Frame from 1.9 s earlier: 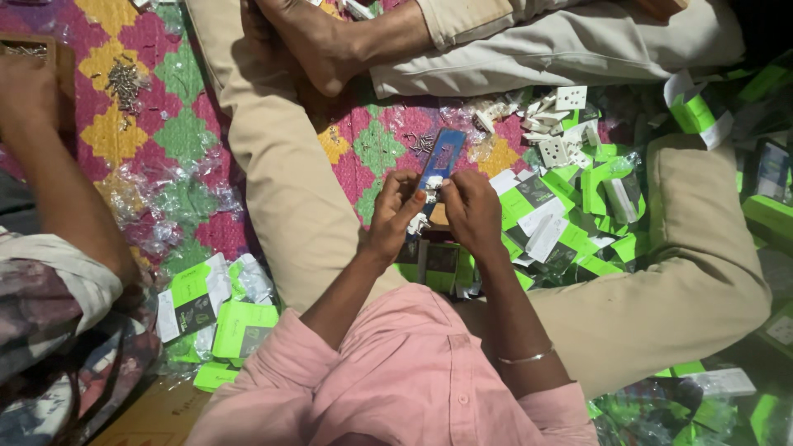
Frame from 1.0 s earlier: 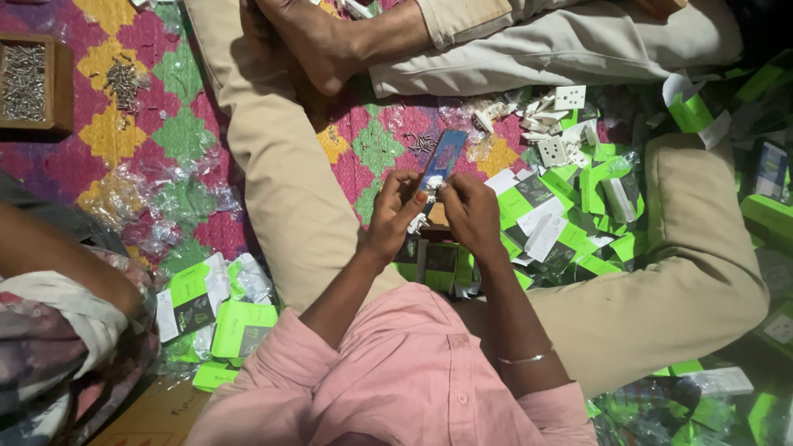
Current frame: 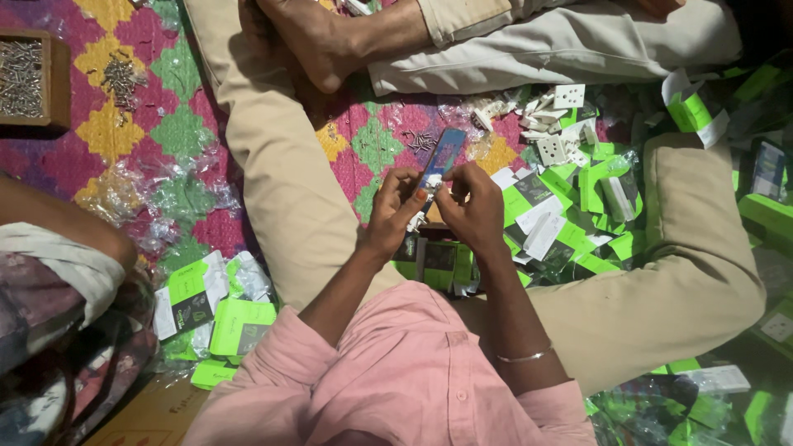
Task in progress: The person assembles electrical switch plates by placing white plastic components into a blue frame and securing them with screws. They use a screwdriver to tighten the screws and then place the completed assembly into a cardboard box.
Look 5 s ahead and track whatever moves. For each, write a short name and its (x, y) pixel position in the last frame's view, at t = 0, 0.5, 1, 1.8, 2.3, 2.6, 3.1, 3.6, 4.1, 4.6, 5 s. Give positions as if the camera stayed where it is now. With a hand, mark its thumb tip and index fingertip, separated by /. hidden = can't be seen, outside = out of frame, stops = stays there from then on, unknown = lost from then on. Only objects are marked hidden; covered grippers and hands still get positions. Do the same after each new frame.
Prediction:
blue switch plate: (435, 172) (435, 172) (434, 171) (433, 171) (417, 175) (418, 176) (418, 175) (420, 175) (424, 169) (424, 161) (421, 159)
left hand: (424, 193)/(420, 178) (424, 192)/(420, 179) (420, 189)/(419, 176) (418, 187)/(417, 174) (389, 170)/(406, 162) (391, 172)/(406, 163) (391, 172)/(407, 162) (394, 170)/(408, 158) (407, 171)/(409, 148) (407, 162)/(413, 150) (404, 163)/(410, 153)
right hand: (440, 188)/(449, 183) (443, 181)/(449, 183) (441, 183)/(448, 180) (440, 186)/(446, 180) (434, 184)/(434, 169) (441, 179)/(437, 172) (439, 180)/(446, 175) (439, 177)/(450, 174) (439, 168)/(441, 156) (436, 167)/(443, 143) (433, 163)/(443, 136)

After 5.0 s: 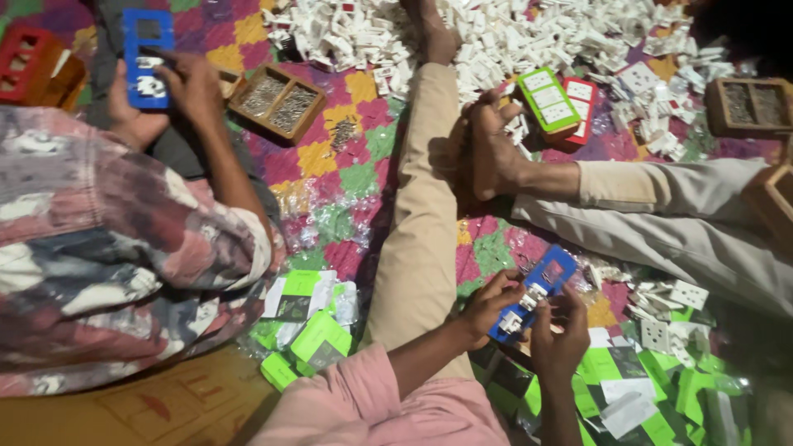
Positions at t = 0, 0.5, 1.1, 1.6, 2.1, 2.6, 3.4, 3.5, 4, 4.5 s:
blue switch plate: (533, 294) (530, 295) (524, 290) (518, 292) (471, 239) (442, 203) (431, 194) (443, 200) (517, 266) (533, 290)
left hand: (516, 290)/(523, 284) (515, 288)/(523, 279) (509, 280)/(520, 275) (504, 283)/(514, 277) (450, 232)/(458, 225) (421, 204)/(429, 199) (407, 204)/(428, 188) (416, 206)/(438, 195) (490, 260)/(501, 254) (509, 287)/(519, 279)
right hand: (543, 302)/(562, 285) (538, 307)/(548, 297) (523, 306)/(533, 302) (519, 307)/(532, 294) (596, 312)/(589, 307) (489, 253)/(494, 250) (476, 220)/(478, 220) (482, 234)/(486, 234) (562, 304)/(567, 300) (543, 303)/(545, 291)

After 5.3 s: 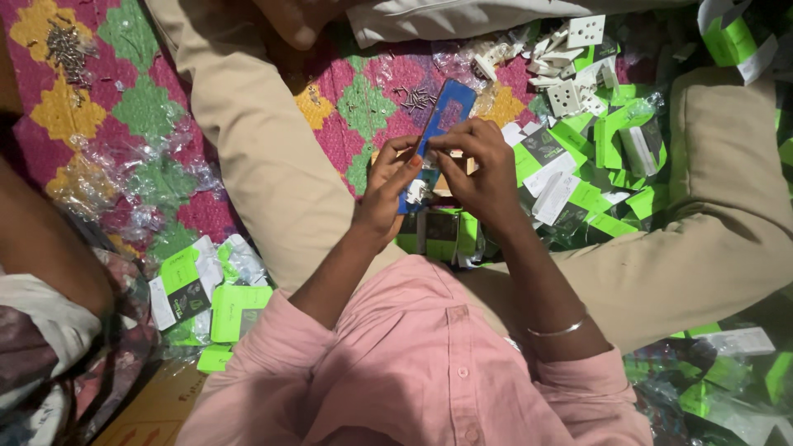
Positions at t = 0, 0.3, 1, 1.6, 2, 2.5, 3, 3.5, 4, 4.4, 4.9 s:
left hand: (415, 161)/(421, 143) (420, 161)/(420, 143) (424, 163)/(421, 142) (423, 162)/(423, 144) (425, 158)/(423, 140) (429, 156)/(428, 136) (429, 149)/(430, 133) (431, 148)/(433, 134) (434, 150)/(435, 135) (429, 146)/(430, 130) (427, 147)/(429, 131)
right hand: (437, 157)/(433, 141) (431, 154)/(436, 140) (431, 155)/(440, 143) (432, 156)/(441, 144) (434, 155)/(440, 142) (440, 144)/(448, 136) (435, 146)/(444, 133) (437, 145)/(445, 131) (441, 148)/(446, 132) (444, 143)/(450, 134) (436, 143)/(441, 136)

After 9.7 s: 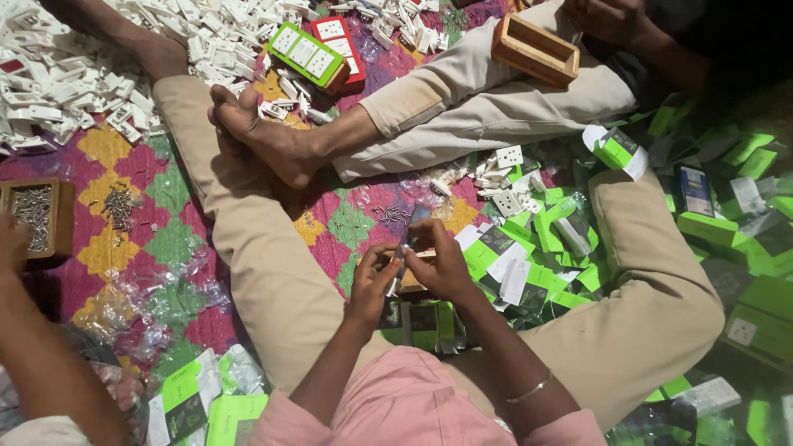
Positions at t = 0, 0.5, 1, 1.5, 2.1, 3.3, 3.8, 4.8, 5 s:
blue switch plate: (405, 249) (406, 252) (406, 251) (408, 251) (405, 251) (407, 254) (410, 257) (350, 250) (339, 251)
left hand: (398, 262)/(400, 249) (400, 264)/(401, 251) (399, 263)/(401, 250) (400, 264)/(401, 250) (403, 265)/(403, 251) (396, 272)/(400, 253) (399, 274)/(403, 255) (339, 247)/(356, 237) (334, 251)/(345, 242)
right hand: (410, 246)/(416, 230) (410, 244)/(418, 229) (407, 252)/(417, 232) (408, 251)/(419, 231) (410, 250)/(421, 231) (409, 254)/(420, 233) (415, 250)/(423, 237) (401, 264)/(394, 248) (433, 197)/(433, 197)

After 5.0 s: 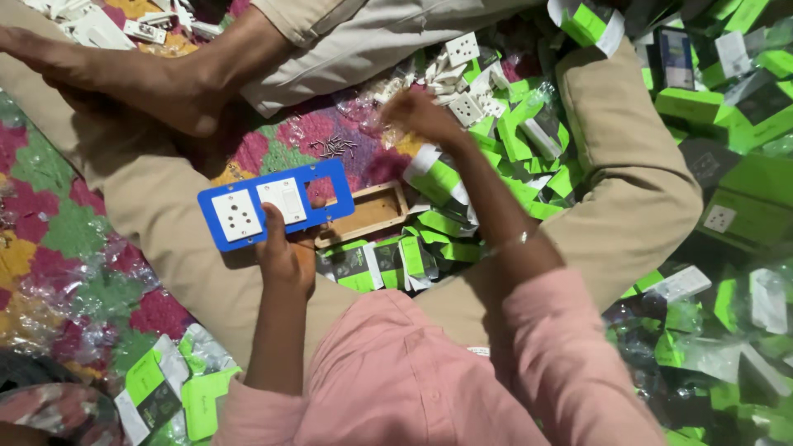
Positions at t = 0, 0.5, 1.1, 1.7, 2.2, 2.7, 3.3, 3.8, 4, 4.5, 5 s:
blue switch plate: (276, 204) (280, 204) (298, 202) (306, 201) (306, 204) (312, 205) (305, 226) (304, 235) (305, 222) (198, 213) (205, 211)
white five-pin socket: (462, 48) (461, 36) (411, 145) (351, 185) (343, 191) (351, 199) (349, 218) (353, 229) (350, 219) (236, 192) (245, 191)
left hand: (268, 208)/(283, 191) (274, 207)/(280, 189) (300, 210)/(314, 186) (321, 206)/(334, 189) (337, 212)/(338, 195) (341, 217)/(340, 197) (346, 234)/(317, 198) (352, 244)/(308, 198) (349, 232)/(320, 198) (242, 202)/(224, 189) (248, 201)/(234, 188)
right hand: (378, 117)/(379, 116) (448, 31)/(459, 17) (440, 157)/(433, 131) (377, 190)/(380, 183) (364, 200)/(370, 194) (362, 202)/(369, 185) (367, 220)/(369, 212) (375, 229)/(375, 220) (367, 219)/(367, 213) (343, 141)/(343, 134) (320, 130)/(321, 127)

